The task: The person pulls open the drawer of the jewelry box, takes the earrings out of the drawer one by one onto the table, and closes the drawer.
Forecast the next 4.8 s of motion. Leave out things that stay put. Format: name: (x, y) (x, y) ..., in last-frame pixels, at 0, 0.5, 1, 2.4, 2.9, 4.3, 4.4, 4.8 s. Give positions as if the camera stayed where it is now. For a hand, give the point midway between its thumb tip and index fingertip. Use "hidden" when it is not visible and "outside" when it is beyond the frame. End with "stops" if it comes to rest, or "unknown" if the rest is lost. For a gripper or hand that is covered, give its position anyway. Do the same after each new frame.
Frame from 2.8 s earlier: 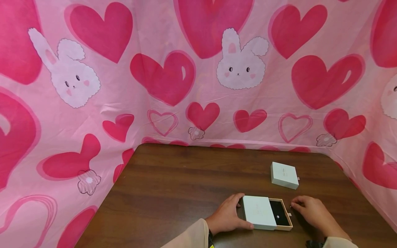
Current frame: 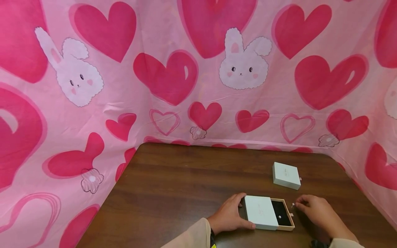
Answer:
right hand: (298, 208) (296, 207) (290, 210) (281, 215) (280, 218) (281, 222) stops

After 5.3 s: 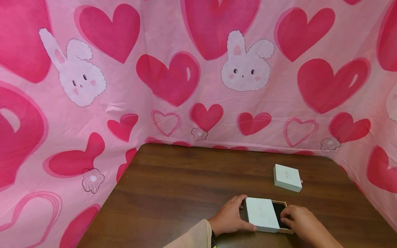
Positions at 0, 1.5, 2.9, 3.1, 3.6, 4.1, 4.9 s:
small pearl earring: (281, 219) (284, 217) (289, 215) (289, 214) (292, 214) (295, 213) (298, 213)
right hand: (283, 223) (285, 221) (291, 220) (292, 219) (296, 219) (298, 218) (301, 218)

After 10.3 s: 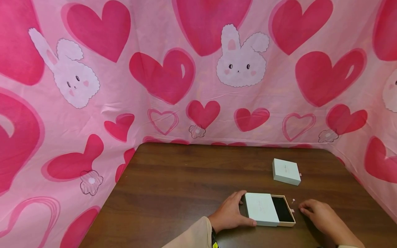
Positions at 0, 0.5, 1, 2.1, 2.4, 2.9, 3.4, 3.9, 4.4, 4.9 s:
right hand: (303, 213) (301, 213) (296, 212) (294, 213) (293, 212) (293, 213) stops

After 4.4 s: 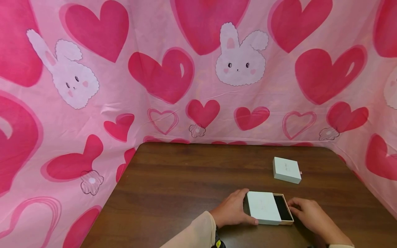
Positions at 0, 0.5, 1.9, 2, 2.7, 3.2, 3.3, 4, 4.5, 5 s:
mint green jewelry box: (264, 208) (266, 208) (269, 207) (269, 207) (270, 207) (272, 207) stops
left hand: (256, 208) (257, 208) (261, 207) (261, 207) (263, 207) (264, 207) stops

